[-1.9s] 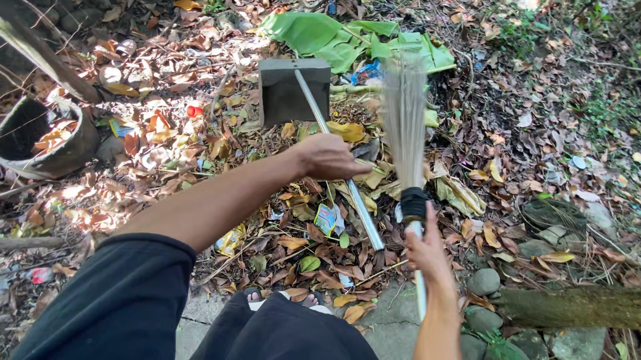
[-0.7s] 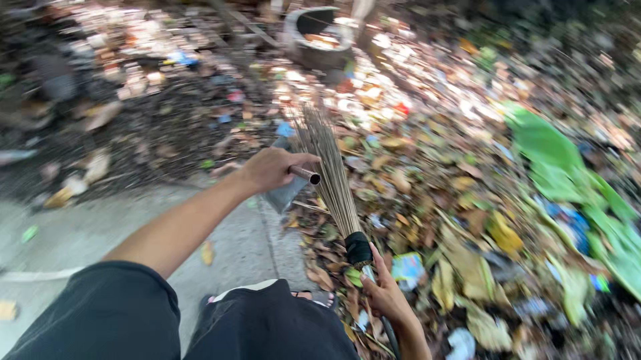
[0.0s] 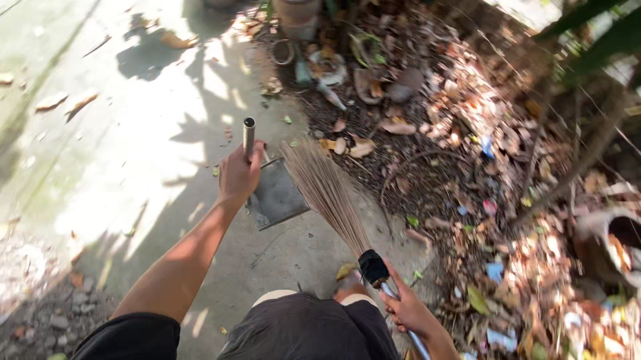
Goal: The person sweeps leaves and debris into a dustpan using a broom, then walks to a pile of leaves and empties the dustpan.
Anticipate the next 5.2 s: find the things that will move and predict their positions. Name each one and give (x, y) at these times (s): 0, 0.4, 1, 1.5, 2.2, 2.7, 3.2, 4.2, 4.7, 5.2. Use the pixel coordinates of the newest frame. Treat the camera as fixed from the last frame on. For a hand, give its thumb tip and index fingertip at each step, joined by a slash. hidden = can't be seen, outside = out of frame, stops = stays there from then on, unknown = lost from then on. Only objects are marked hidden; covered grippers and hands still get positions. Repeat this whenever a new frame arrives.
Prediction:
long-handled metal dustpan: (274, 196) (231, 147) (181, 74) outside outside outside outside outside outside outside
stick broom with metal handle: (353, 235) (327, 159) (230, 71) outside outside outside outside outside outside outside
left hand: (262, 144)/(261, 148) (188, 104)/(198, 128) (150, 43)/(155, 52) outside outside outside outside outside outside outside
right hand: (380, 296)/(386, 262) (362, 193)/(359, 170) (267, 83)/(259, 68) (223, 10)/(224, 1) outside outside outside outside outside outside

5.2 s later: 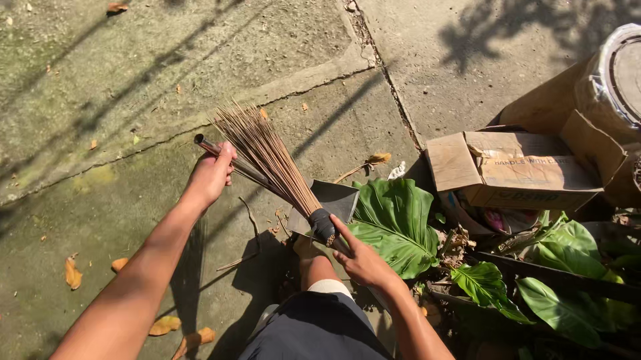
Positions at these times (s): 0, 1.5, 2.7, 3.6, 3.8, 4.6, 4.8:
long-handled metal dustpan: (322, 205) (414, 59) (385, 86) (385, 13) outside outside outside
stick broom with metal handle: (301, 200) (386, 45) (337, 166) (321, 112) (361, 76) outside outside
left hand: (227, 145)/(234, 163) outside (406, 32)/(380, 41) outside outside outside outside
right hand: (335, 255)/(334, 215) (346, 72)/(379, 73) (272, 181)/(310, 191) (267, 139)/(301, 141) (321, 105)/(350, 105) outside/(505, 2) (510, 9)/(532, 14)

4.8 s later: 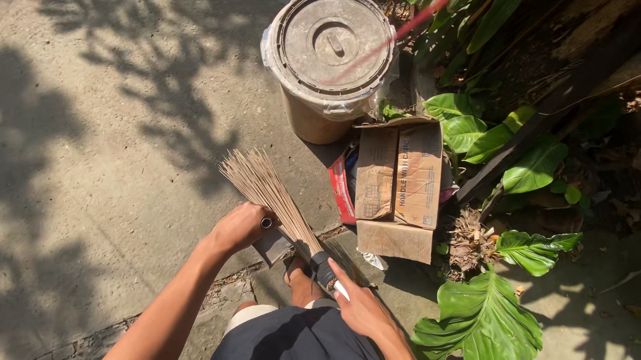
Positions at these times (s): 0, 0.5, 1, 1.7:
long-handled metal dustpan: (272, 243) (300, 150) (317, 126) (303, 116)
stick broom with metal handle: (301, 235) (344, 168) (337, 210) (323, 186)
left hand: (277, 222)/(276, 221) (296, 160)/(308, 162) (309, 131)/(316, 132) (314, 132)/(311, 114)
right hand: (338, 294)/(334, 255) (362, 224)/(366, 195) (328, 272)/(347, 248) (348, 236)/(337, 207)

